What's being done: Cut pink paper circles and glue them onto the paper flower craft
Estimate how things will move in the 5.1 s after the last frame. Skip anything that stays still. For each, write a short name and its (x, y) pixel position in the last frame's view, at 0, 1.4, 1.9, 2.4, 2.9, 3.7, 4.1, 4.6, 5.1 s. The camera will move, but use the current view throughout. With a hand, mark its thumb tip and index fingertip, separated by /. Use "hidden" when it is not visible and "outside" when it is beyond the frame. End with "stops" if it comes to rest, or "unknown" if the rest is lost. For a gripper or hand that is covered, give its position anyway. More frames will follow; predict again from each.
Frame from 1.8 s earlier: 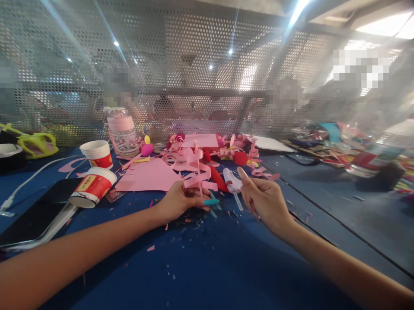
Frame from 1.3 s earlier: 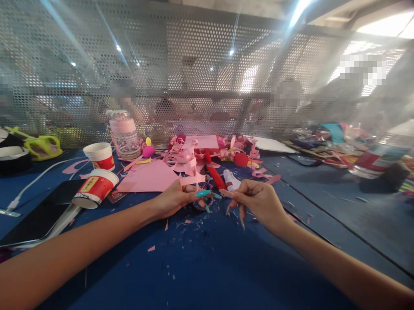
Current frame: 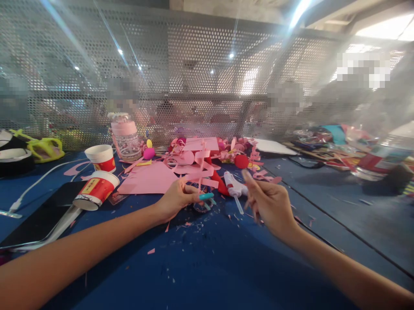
pink paper flower craft: (201, 175) (219, 191) (205, 176) (195, 174) (198, 173) (206, 179) (194, 168) (190, 168) (198, 172)
left hand: (209, 198)/(200, 194) (212, 218)/(214, 193) (210, 206)/(211, 193) (210, 196)/(209, 194) (208, 196)/(206, 203) (212, 206)/(216, 195) (205, 192)/(204, 197) (205, 191)/(200, 196) (210, 196)/(200, 200)
right hand: (239, 179)/(251, 201) (219, 200)/(227, 208) (235, 180)/(240, 192) (230, 191)/(234, 193) (240, 182)/(241, 206) (218, 202)/(209, 195) (227, 189)/(218, 182) (238, 182)/(231, 175) (232, 187)/(230, 182)

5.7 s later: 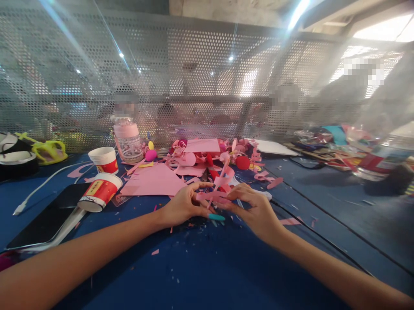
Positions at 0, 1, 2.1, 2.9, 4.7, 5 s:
pink paper flower craft: (217, 189) (220, 194) (197, 170) (208, 175) (158, 149) (169, 154)
left hand: (217, 216)/(216, 188) (217, 217)/(216, 190) (211, 193)/(212, 196) (212, 200)/(203, 192) (156, 152)/(152, 153) (165, 154)/(163, 154)
right hand: (221, 201)/(225, 204) (221, 208)/(226, 220) (240, 187)/(236, 199) (241, 192)/(232, 187) (252, 185)/(249, 197) (250, 186)/(247, 197)

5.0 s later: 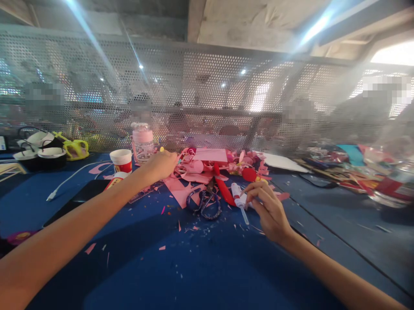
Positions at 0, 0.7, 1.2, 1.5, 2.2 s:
left hand: (177, 160)/(175, 160) (177, 194)/(183, 182) (182, 193)/(187, 181) (181, 185)/(185, 177) (191, 188)/(198, 177)
right hand: (253, 197)/(249, 206) (251, 198)/(246, 208) (251, 199)/(247, 210) (249, 199)/(243, 207) (244, 181)/(243, 168)

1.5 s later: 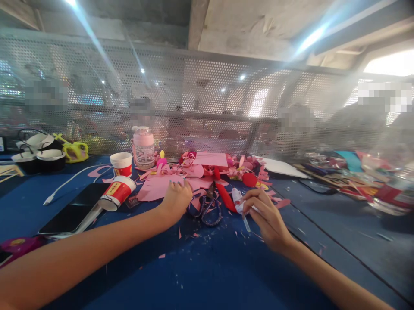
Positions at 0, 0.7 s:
left hand: (181, 191)/(185, 182) (191, 193)/(198, 183)
right hand: (250, 206)/(244, 215) (245, 188)/(245, 174)

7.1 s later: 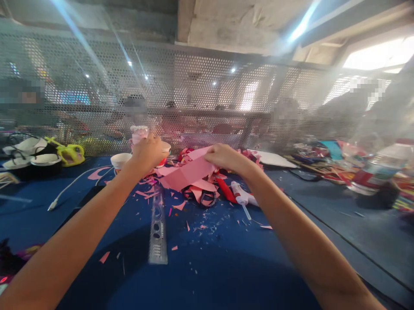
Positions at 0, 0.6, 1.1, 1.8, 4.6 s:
red and white paper cup: (162, 153) (192, 157) (197, 208) (190, 214) (189, 221)
long pink paper offcut: (188, 174) (206, 220) (184, 230) (184, 238) (184, 238)
left hand: (168, 150)/(158, 142) (187, 153)/(190, 135) (190, 217)/(216, 202) (178, 227)/(204, 198) (201, 242)/(202, 195)
right hand: (208, 157)/(210, 167) (208, 181)/(209, 186) (204, 188)/(197, 192) (202, 191)/(191, 189) unknown

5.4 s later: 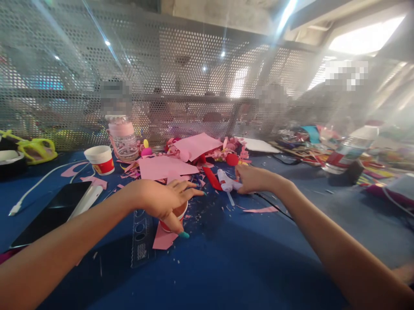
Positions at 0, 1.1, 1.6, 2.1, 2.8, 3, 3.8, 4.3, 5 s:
red and white paper cup: (173, 215) (170, 215) (173, 213) (174, 214) (175, 212) (175, 212) (175, 210) (177, 210) (179, 209)
large pink paper sheet: (166, 168) (162, 167) (167, 149) (173, 111) (182, 140) stops
left hand: (183, 237)/(202, 193) (181, 237)/(196, 194) (183, 235)/(196, 195) (182, 231)/(197, 196) (182, 231)/(197, 196) (182, 232)/(197, 195) (182, 228)/(197, 195) unknown
right hand: (242, 190)/(238, 181) (188, 176)/(175, 161) (192, 151)/(187, 153) (197, 129)/(191, 129) (195, 148)/(189, 143) (180, 166)/(170, 153) (179, 172)/(175, 165) (177, 161)/(179, 161) (183, 179)/(190, 170)

